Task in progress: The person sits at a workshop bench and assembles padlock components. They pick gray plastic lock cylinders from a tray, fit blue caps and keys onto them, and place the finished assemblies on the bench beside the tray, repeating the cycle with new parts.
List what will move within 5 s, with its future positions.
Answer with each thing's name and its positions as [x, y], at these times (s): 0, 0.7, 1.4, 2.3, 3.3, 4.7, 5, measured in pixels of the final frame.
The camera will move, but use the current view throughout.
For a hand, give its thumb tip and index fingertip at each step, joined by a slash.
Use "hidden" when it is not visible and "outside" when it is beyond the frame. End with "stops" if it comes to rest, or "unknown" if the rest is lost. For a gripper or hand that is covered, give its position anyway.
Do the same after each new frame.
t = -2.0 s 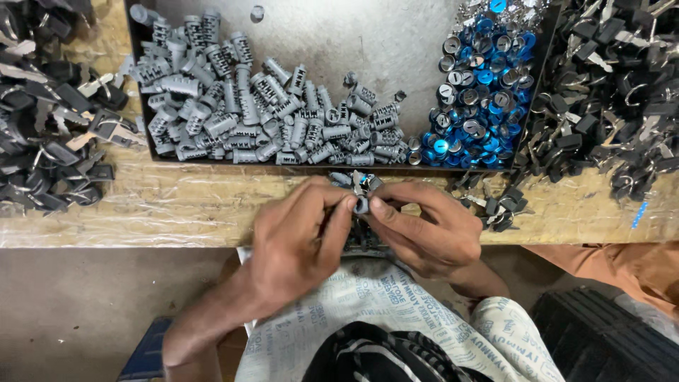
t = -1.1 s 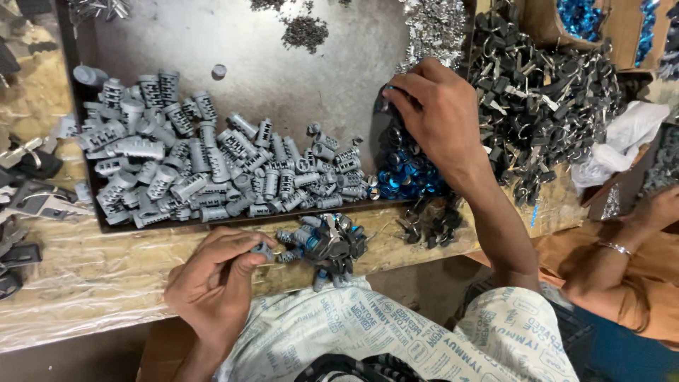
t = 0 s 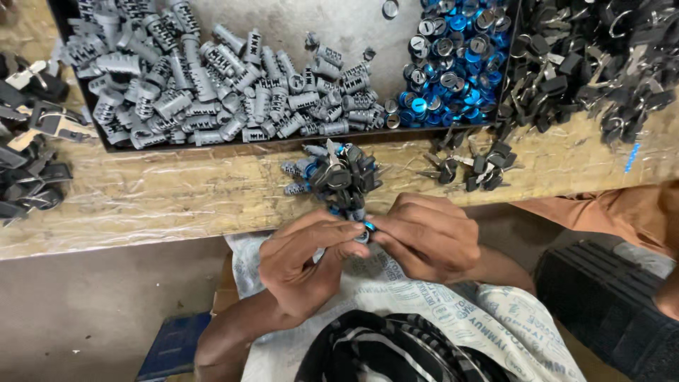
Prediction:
gray plastic lock cylinder: [362, 235] [317, 225] [276, 216] [303, 190] [301, 191] [267, 199] [269, 192]
blue lock cap: [368, 225] [320, 219] [277, 213] [305, 188] [303, 189] [274, 195] [279, 192]
black-headed keys on ring: hidden hidden hidden hidden [437, 205] [286, 191] [292, 191]
left hand: [356, 234]/[355, 224] [331, 239]/[329, 224] [279, 217]/[287, 201] [311, 191]/[316, 179] [308, 188]/[311, 178] [281, 196]/[276, 178] [310, 218]/[303, 216]
right hand: [374, 229]/[375, 212] [345, 261]/[350, 239] [330, 217]/[326, 179] [362, 210]/[364, 186] [433, 203]/[453, 205] [433, 145]/[423, 135] [363, 221]/[370, 180]

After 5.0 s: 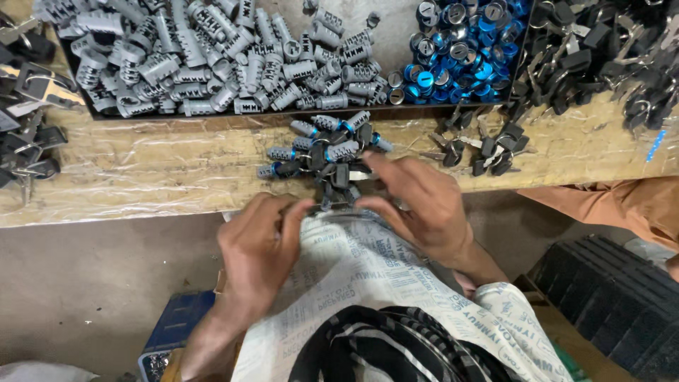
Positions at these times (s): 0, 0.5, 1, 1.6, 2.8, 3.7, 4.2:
black-headed keys on ring: [339, 178] [316, 191] [323, 188] [346, 184] hidden hidden hidden
left hand: [310, 198]/[302, 196] [307, 200]/[314, 190] [284, 184]/[309, 182] [328, 184]/[316, 160] [280, 145]/[274, 133] [318, 151]/[322, 142] [302, 133]/[308, 130]
right hand: [364, 203]/[372, 160] [321, 249]/[322, 231] [345, 196]/[348, 169] [362, 190]/[378, 161] [434, 64]/[437, 43] outside outside

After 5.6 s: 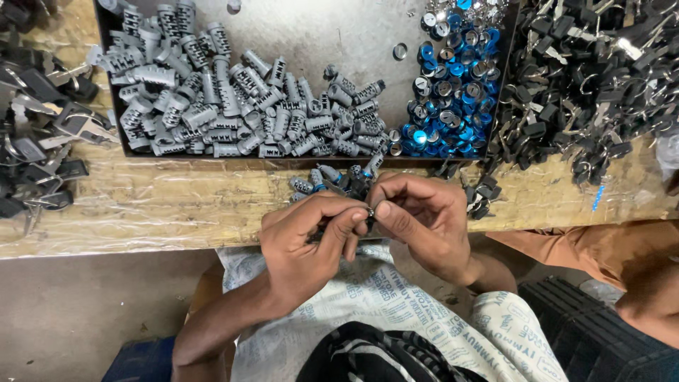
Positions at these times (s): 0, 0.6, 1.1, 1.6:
left hand: [358, 208]/[362, 209] [342, 208]/[336, 203] [314, 190]/[308, 189] [317, 194]/[311, 191]
right hand: [384, 208]/[375, 210] [369, 124]/[368, 116] outside outside

